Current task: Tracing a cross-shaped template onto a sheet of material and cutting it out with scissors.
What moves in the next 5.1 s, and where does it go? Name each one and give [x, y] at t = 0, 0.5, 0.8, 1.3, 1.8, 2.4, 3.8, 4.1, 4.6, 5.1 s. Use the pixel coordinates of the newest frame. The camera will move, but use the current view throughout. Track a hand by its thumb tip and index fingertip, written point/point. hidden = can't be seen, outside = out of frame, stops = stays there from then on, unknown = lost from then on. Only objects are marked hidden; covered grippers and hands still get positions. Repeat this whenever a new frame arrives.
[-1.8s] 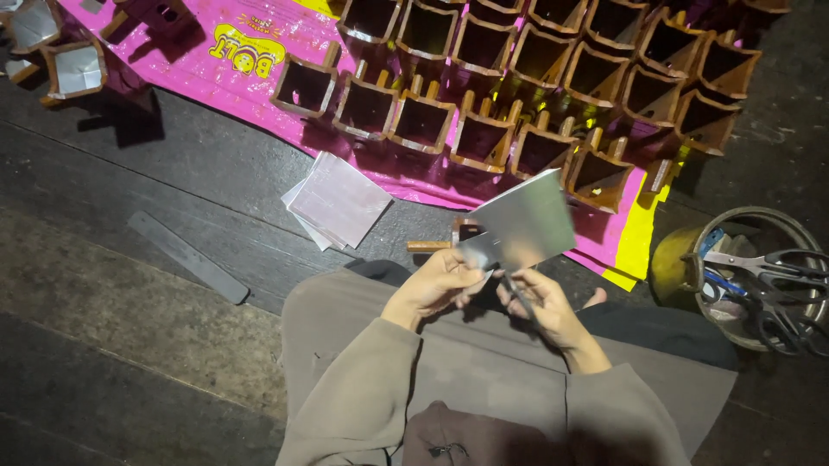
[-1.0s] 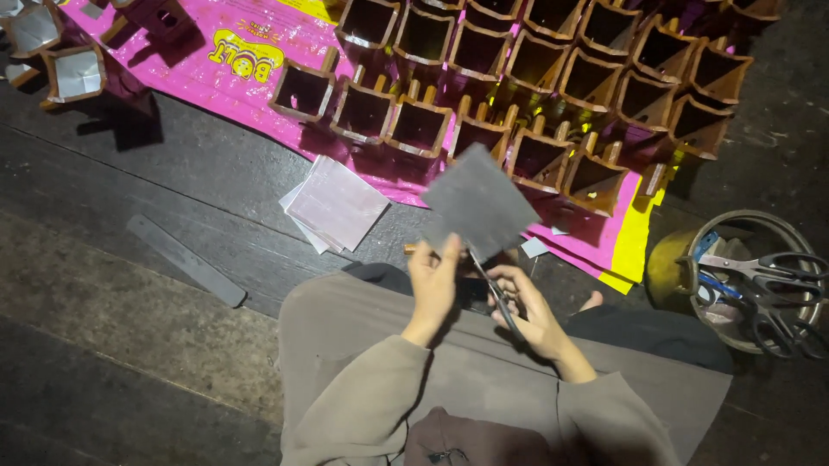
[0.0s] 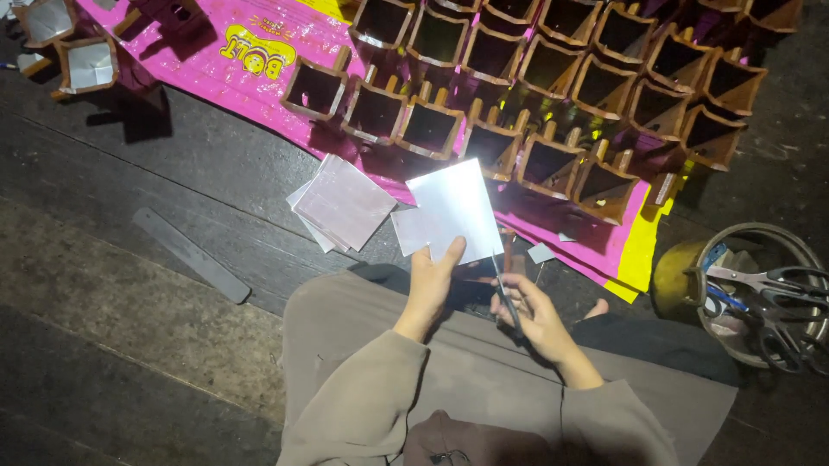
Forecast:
thin silver metal sheet: [451, 215] [458, 219] [458, 220] [459, 219] [481, 228] [479, 228] [465, 208] [474, 216] [494, 222] [493, 223]
left hand: [471, 232]/[464, 245] [475, 233]/[471, 252] [474, 236]/[468, 256] [481, 236]/[475, 256] [503, 255]/[491, 275] [499, 254]/[489, 271] [448, 233]/[447, 231] [467, 244]/[452, 227] [475, 248]/[470, 236] [473, 246]/[469, 238]

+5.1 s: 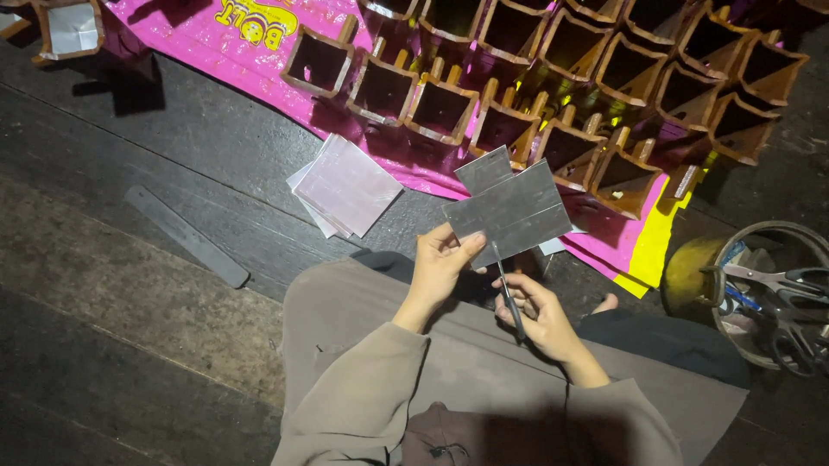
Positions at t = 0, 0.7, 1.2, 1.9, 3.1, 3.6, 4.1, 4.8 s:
thin silver metal sheet: [505, 212] [510, 210] [515, 215] [459, 183] [497, 198] [484, 205] [454, 209] [463, 215]
black-handled scissors: [509, 295] [508, 293] [511, 291] [523, 290] [550, 287] [548, 281] [511, 294] [512, 296]
small square metal offcut: hidden hidden [487, 257] [474, 231] [545, 240] stops
left hand: [483, 237]/[478, 227] [490, 237]/[475, 244] [493, 242]/[482, 240] [473, 224]/[461, 221] [483, 232]/[469, 259] [465, 224]/[466, 247] [469, 233]/[475, 236] [485, 228]/[482, 241]
right hand: [499, 310]/[495, 283] [498, 310]/[497, 280] [502, 303]/[499, 274] [505, 302]/[512, 272] [566, 273]/[565, 252] [535, 293]/[534, 262] [504, 310]/[497, 275] [503, 308]/[499, 275]

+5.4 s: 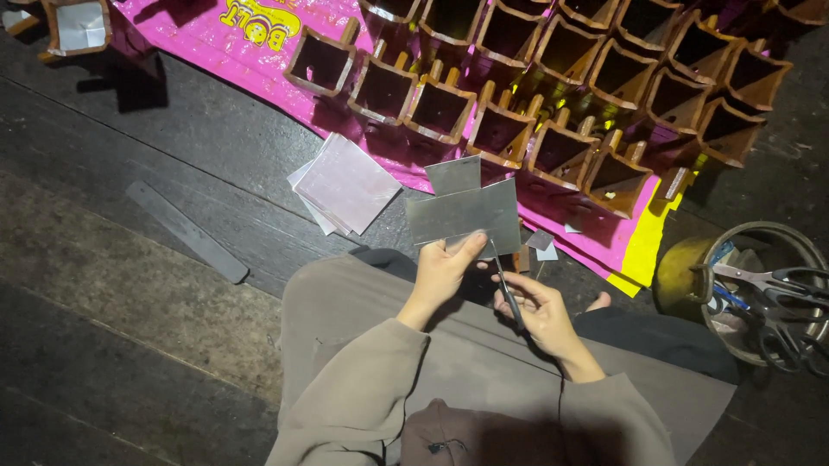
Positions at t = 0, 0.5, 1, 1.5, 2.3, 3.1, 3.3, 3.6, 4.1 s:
thin silver metal sheet: [464, 215] [481, 226] [479, 221] [481, 222] [488, 200] [490, 203] [491, 203] [494, 203] [505, 212]
left hand: [486, 232]/[482, 235] [509, 254]/[500, 256] [512, 253]/[500, 252] [508, 250]/[500, 254] [473, 235]/[468, 223] [472, 236]/[469, 228] [473, 237]/[471, 227] [473, 239]/[471, 227] [482, 249]/[479, 240]

